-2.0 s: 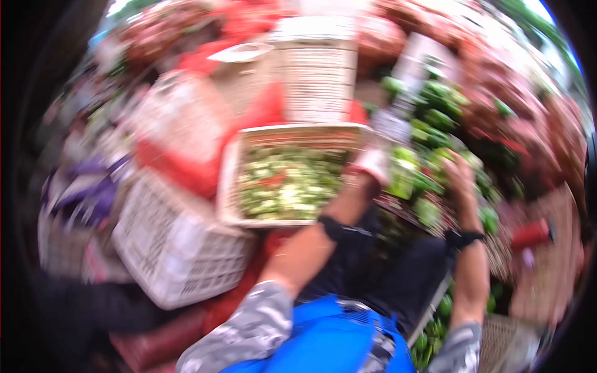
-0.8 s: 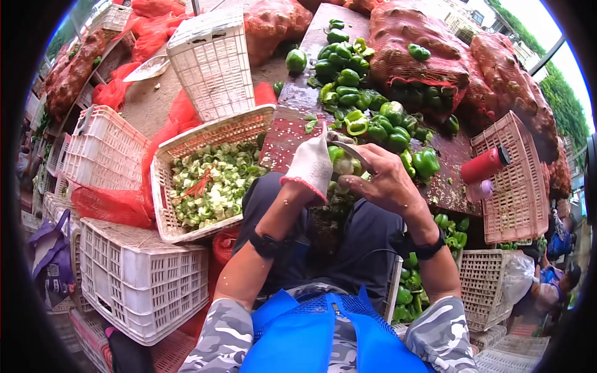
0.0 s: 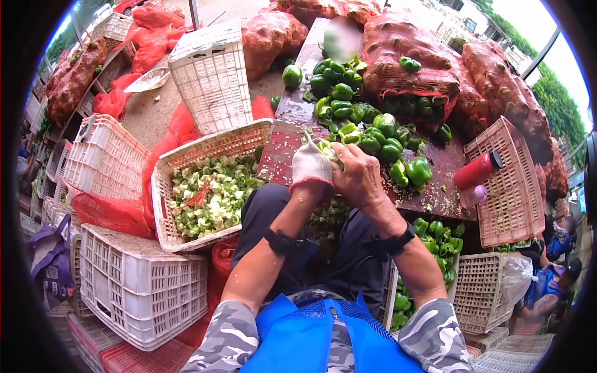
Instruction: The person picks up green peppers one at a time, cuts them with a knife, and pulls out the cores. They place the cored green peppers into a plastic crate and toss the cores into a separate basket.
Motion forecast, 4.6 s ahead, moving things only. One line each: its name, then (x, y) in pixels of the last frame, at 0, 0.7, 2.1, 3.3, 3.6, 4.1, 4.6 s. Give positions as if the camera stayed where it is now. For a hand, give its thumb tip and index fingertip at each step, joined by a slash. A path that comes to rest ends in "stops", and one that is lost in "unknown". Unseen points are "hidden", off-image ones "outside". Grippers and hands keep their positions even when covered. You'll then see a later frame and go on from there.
curved knife: (348, 144) (349, 129) (363, 102) (480, 267) (461, 303) hidden hidden
green bell pepper: (328, 152) (334, 157) (308, 148) (463, 263) (446, 297) (444, 313) (442, 316)
left hand: (330, 156)/(326, 153) (324, 142)/(324, 145) (282, 133)/(275, 125) (386, 163)/(378, 142) (362, 137)/(354, 123) (366, 151)/(358, 145) (379, 156)/(369, 160)
right hand: (335, 163)/(335, 145) (343, 161)/(342, 149) (354, 127)/(357, 121) (466, 265)/(465, 261) (451, 296)/(453, 293) (445, 312)/(458, 309) (413, 317)/(423, 313)

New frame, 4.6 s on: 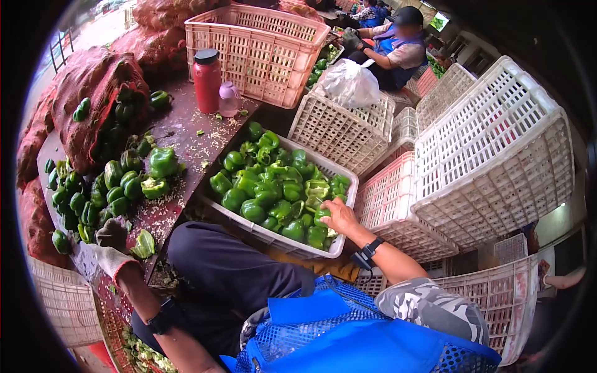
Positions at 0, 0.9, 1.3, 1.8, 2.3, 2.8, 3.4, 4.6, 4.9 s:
curved knife: hidden hidden (169, 131) (153, 143) (156, 164) (154, 169) (151, 174) (146, 172) (164, 149)
large green bell pepper: (163, 161) (163, 161) (165, 153) (164, 167) (151, 190) (147, 191) (147, 195) (149, 202) (140, 202)
green pepper wedge: hidden hidden hidden hidden hidden hidden hidden (155, 202) (159, 184)
left hand: (107, 233)/(116, 235) (120, 225)/(119, 232) (101, 214)/(112, 210) (160, 182)/(149, 165) (120, 188)/(135, 178) (117, 187)/(130, 176) (113, 188)/(132, 179) (129, 191)/(138, 188) (114, 194)/(124, 187)
right hand: (322, 221)/(324, 207) (176, 178)/(166, 144) (164, 163)/(164, 141) (153, 188)/(149, 163) (158, 167)/(169, 189) (156, 196)/(172, 209) (146, 194)/(141, 175) (143, 200)/(137, 188) (156, 171)/(151, 163)

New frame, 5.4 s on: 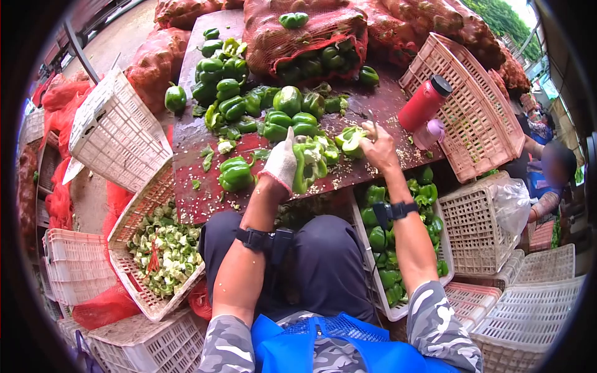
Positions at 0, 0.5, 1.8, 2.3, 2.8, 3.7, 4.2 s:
curved knife: (374, 123) (320, 154) (333, 127) (355, 105) (413, 177) (453, 246) (447, 244)
large green bell pepper: (311, 160) (312, 168) (304, 167) (306, 159) (285, 156) (277, 154) (301, 153)
green pepper wedge: (353, 141) (346, 143) (346, 143) (346, 143) (345, 136) (445, 251) hidden
pale pepper core: hidden hidden (321, 146) (342, 121) (354, 113) stops
left hand: (289, 131)/(305, 140) (318, 165)/(317, 154) (300, 136)/(315, 148) (281, 132)/(304, 141) (264, 129)/(290, 131) (263, 129)/(286, 133) (294, 117)/(318, 129)
right hand: (358, 140)/(361, 125) (323, 170)/(315, 148) (318, 156)/(317, 142) (337, 128)/(343, 114) (340, 141)/(353, 142) (447, 255)/(455, 252) (437, 251)/(440, 249)

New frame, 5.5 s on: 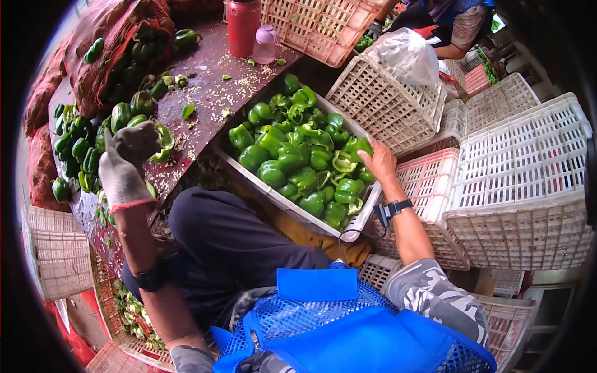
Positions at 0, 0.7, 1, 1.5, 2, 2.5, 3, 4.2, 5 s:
curved knife: hidden hidden hidden (132, 86) (121, 122) (120, 132) (119, 143) (124, 145) (246, 89)
dark green bell pepper: (138, 128) (138, 128) (138, 128) (131, 119) (117, 151) (127, 154) (124, 160) (126, 162) (97, 178)
left hand: (112, 139)/(125, 127) (74, 181)/(81, 182) (80, 184)/(80, 181) (89, 165)/(85, 158) (117, 155)/(107, 147) (119, 165)/(89, 154) (87, 160)/(110, 144) (110, 166)/(100, 157) (80, 180)/(89, 161)
right hand: (361, 155)/(368, 142) (253, 117)/(262, 99) (134, 138)/(132, 108) (121, 111)/(138, 110) (120, 119)/(138, 153) (113, 157)/(141, 171) (127, 180)/(115, 143) (128, 176)/(120, 153) (209, 115)/(212, 96)

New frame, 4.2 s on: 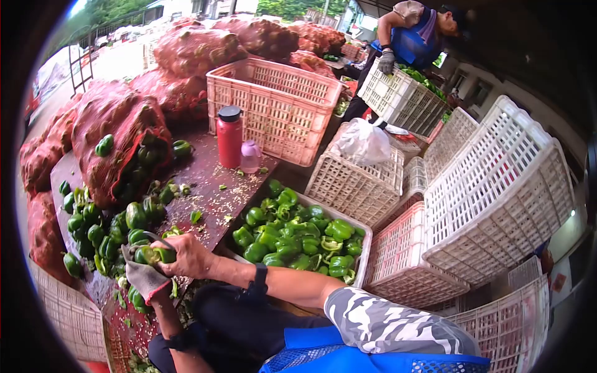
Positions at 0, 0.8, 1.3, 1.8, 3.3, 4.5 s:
curved knife: (159, 240) (249, 201) (199, 222) (154, 241) (156, 234) (165, 207)
dark green bell pepper: (154, 254) (122, 263) (152, 251) (156, 252) (160, 248) (159, 234)
left hand: (137, 255)/(125, 246) (106, 261)/(114, 247) (121, 249)/(140, 240) (147, 250)/(139, 240) (150, 246)/(150, 236) (131, 252)/(143, 248)
right hand: (164, 264)/(155, 245) (225, 221)/(225, 207) (215, 144)/(215, 135) (160, 266)/(149, 242) (152, 260)/(148, 242) (155, 229)/(153, 226)

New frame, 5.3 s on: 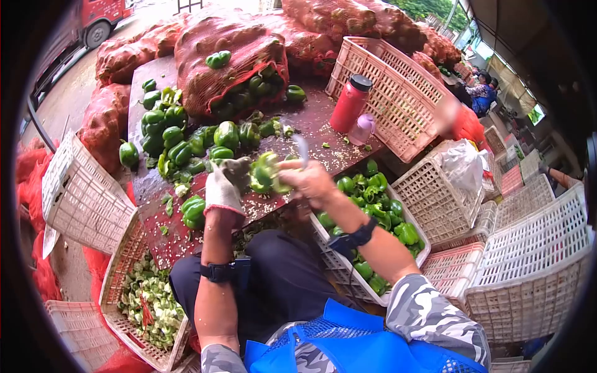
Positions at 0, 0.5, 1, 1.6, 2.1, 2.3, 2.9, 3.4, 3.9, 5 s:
curved knife: (302, 150) (258, 189) (223, 222) (392, 97) (340, 119) (320, 129) (266, 156) (246, 169) (249, 157) (237, 163)
flat green pepper piece: (232, 214) (232, 214) (281, 168) (360, 100) hidden hidden hidden hidden hidden hidden
green pepper half with core: (262, 176) (262, 176) (262, 176) (262, 176) (262, 176) (260, 175) (256, 175) (249, 179) (251, 187) (244, 180)
left hand: (212, 158)/(237, 161) (142, 165)/(153, 167) (142, 172)/(159, 166) (140, 173)/(159, 173) (144, 173)/(164, 168) (145, 173)/(164, 168) (186, 162)/(201, 164) (235, 175)/(230, 167) (236, 181)/(233, 173) (220, 164)/(234, 173)
right hand: (283, 171)/(279, 167) (370, 94)/(370, 87) (240, 229)/(221, 211) (364, 109)/(358, 105) (314, 145)/(316, 126) (258, 189)/(257, 163) (257, 175)/(252, 159) (243, 189)/(236, 172) (242, 189)/(237, 179) (236, 184)/(236, 175)

